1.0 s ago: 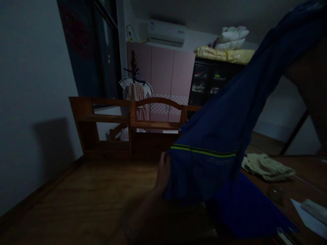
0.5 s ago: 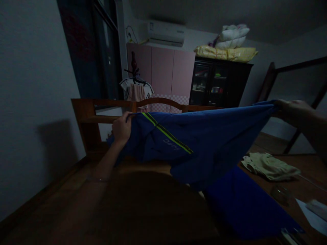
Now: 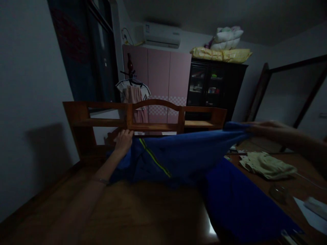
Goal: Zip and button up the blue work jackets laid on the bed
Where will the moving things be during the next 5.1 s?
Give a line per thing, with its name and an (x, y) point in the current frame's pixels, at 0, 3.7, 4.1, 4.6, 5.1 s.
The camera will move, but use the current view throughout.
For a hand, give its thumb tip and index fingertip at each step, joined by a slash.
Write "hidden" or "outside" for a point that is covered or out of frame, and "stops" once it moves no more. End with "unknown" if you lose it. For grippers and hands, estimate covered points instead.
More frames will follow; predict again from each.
blue work jacket with neon stripe: (176, 155) (177, 192) (174, 187) stops
right hand: (248, 129)/(246, 131) (141, 182)/(142, 177) (143, 182)/(142, 180) (145, 178)/(143, 178) (146, 176)/(144, 177)

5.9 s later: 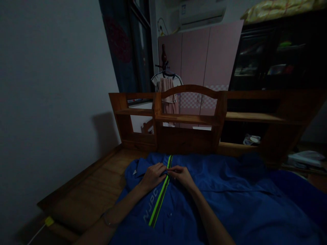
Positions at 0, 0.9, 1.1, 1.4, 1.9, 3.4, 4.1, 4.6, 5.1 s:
blue work jacket with neon stripe: (204, 195) (202, 197) (202, 197) (201, 198) (200, 199) (201, 199) (201, 199) (201, 202) (202, 199)
left hand: (164, 174)/(167, 171) (164, 174)/(168, 171) (165, 174)/(167, 170) (163, 177)/(165, 173) (161, 178)/(165, 176) (158, 173)/(166, 170) (152, 159)/(155, 151) (173, 168)/(175, 162) (184, 185)/(186, 184)
right hand: (169, 172)/(168, 171) (169, 172)/(168, 172) (169, 171)/(169, 172) (168, 174)/(168, 174) (167, 177)/(165, 178) (168, 173)/(167, 174) (185, 157)/(179, 160) (191, 172)/(192, 177) (190, 184)/(189, 183)

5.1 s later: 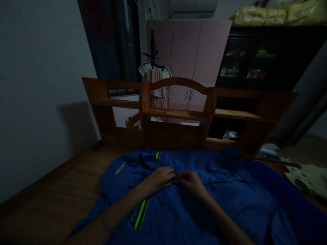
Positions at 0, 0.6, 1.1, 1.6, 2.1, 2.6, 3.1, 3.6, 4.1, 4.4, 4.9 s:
left hand: (173, 181)/(175, 180) (172, 180)/(175, 177) (172, 177)/(176, 171) (172, 177)/(176, 173) (172, 178)/(175, 173) (168, 176)/(174, 176) (171, 183)/(175, 180) (169, 183)/(174, 181) (173, 183)/(174, 181) stops

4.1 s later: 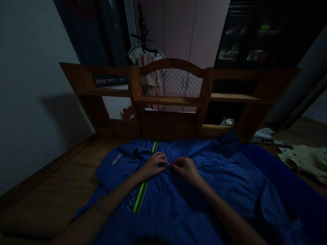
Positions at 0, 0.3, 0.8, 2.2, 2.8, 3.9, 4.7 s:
left hand: (170, 168)/(170, 167) (170, 168)/(172, 167) (170, 170)/(172, 168) (163, 156)/(166, 156) (149, 150)/(153, 144) (169, 163)/(173, 160) (170, 167)/(173, 164)
right hand: (174, 166)/(172, 167) (175, 167)/(173, 168) (177, 170)/(174, 169) (184, 162)/(179, 158) (175, 166)/(175, 165) (177, 166)/(175, 167) (179, 165)/(174, 163)

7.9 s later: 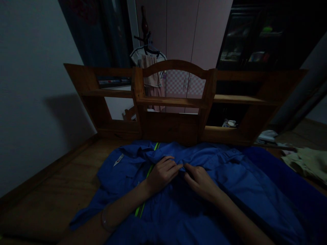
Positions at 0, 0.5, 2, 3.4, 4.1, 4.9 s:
right hand: (185, 173)/(185, 176) (185, 174)/(186, 178) (187, 171)/(187, 173) (188, 172)/(184, 172) (187, 170)/(182, 170) (187, 173)/(187, 173)

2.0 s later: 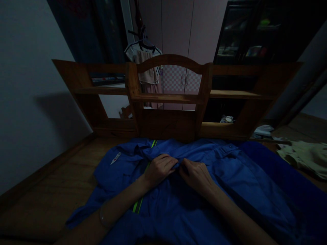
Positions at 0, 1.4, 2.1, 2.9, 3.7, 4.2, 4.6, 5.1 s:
left hand: (177, 169)/(180, 162) (176, 165)/(179, 165) (177, 165)/(180, 164) (178, 168)/(182, 167) (177, 166)/(180, 167) (162, 151)/(164, 150) (154, 147)/(157, 145) (173, 160)/(175, 151)
right hand: (184, 167)/(184, 169) (184, 167)/(181, 168) (184, 166)/(179, 166) (184, 168)/(184, 168) (183, 175)/(185, 173) (188, 158)/(192, 162) (191, 166)/(186, 168) (184, 160)/(181, 148)

